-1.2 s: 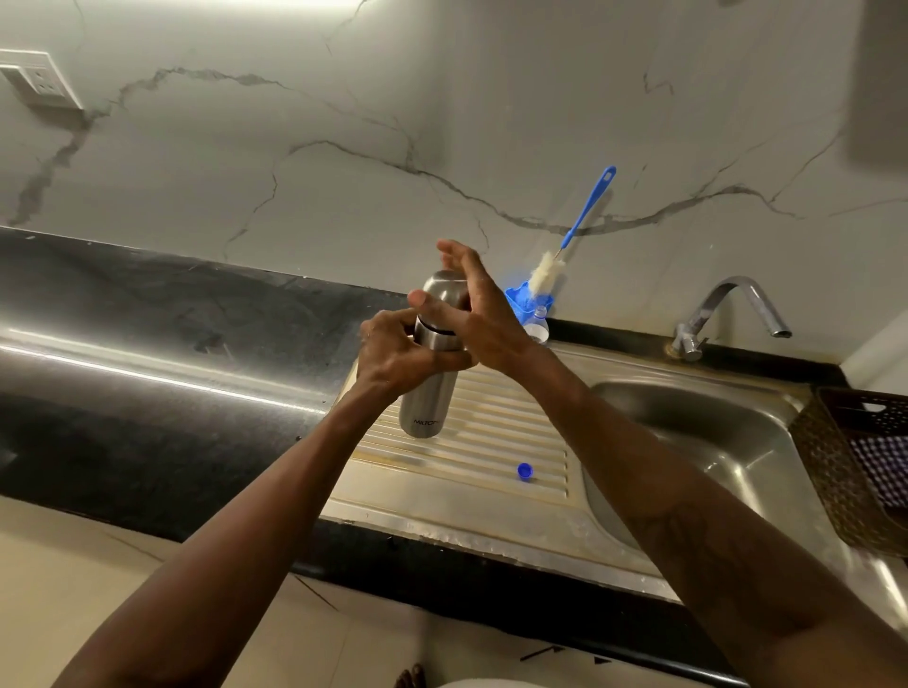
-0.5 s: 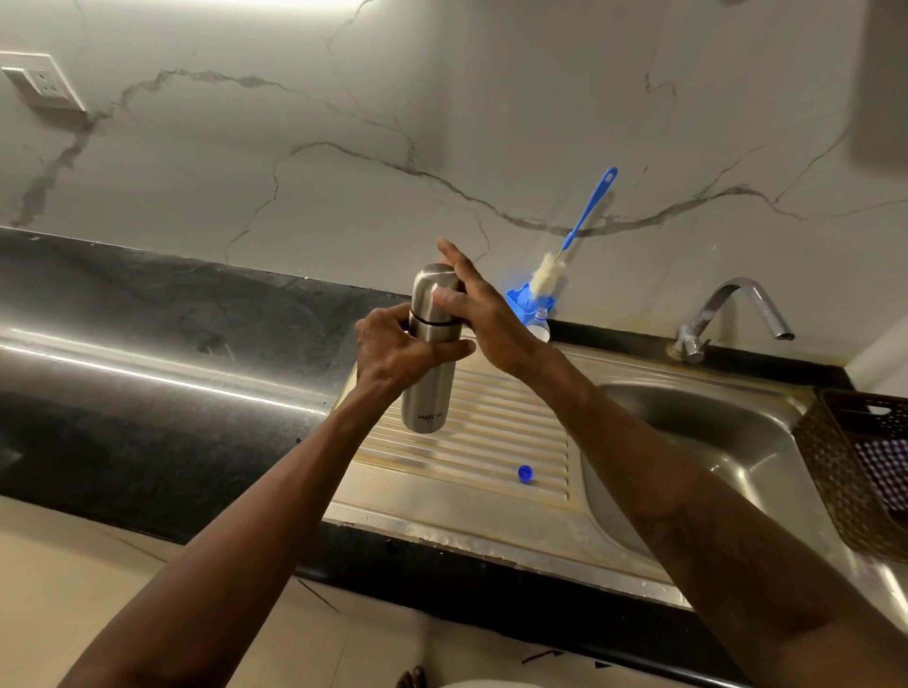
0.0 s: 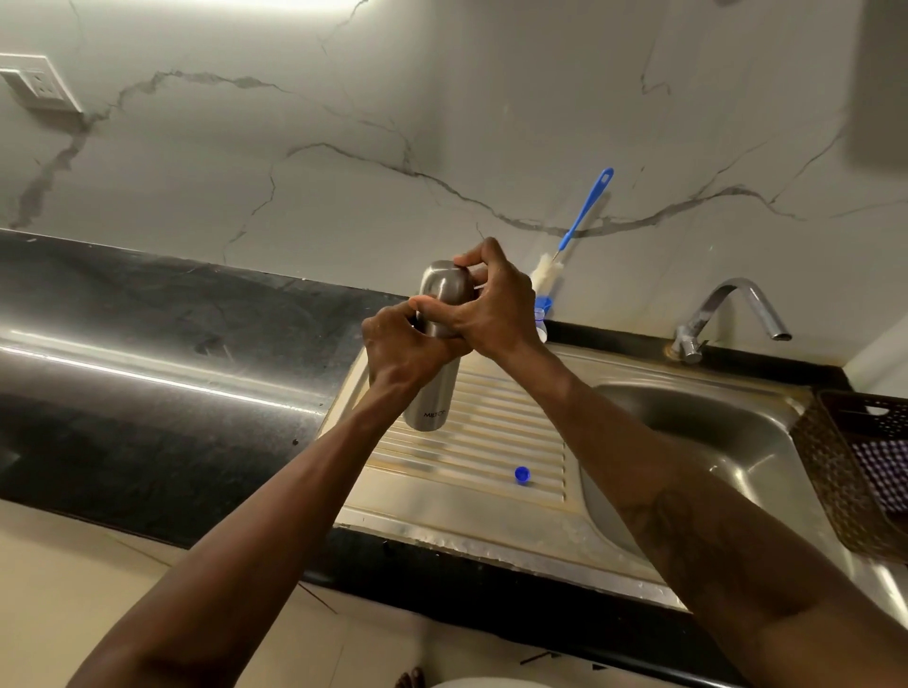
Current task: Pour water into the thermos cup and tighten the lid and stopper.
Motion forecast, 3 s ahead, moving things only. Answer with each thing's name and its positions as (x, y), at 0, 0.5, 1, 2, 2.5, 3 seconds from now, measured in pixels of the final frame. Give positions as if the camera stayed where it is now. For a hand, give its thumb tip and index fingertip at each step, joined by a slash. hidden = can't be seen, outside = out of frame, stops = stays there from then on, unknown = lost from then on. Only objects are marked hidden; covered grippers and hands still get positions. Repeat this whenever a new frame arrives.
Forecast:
stainless steel thermos bottle: (433, 374) (426, 375) (421, 372) (306, 387) (257, 410) (254, 415)
steel thermos cup lid: (445, 288) (440, 289) (434, 290) (295, 318) (241, 351) (237, 359)
left hand: (473, 329)/(437, 314) (466, 331)/(434, 317) (459, 328)/(426, 325) (327, 356)/(301, 342) (276, 391)/(248, 368) (272, 400)/(244, 374)
right hand: (412, 300)/(459, 266) (429, 314)/(450, 259) (404, 309)/(458, 270) (265, 352)/(306, 305) (219, 390)/(250, 334) (216, 397)/(248, 343)

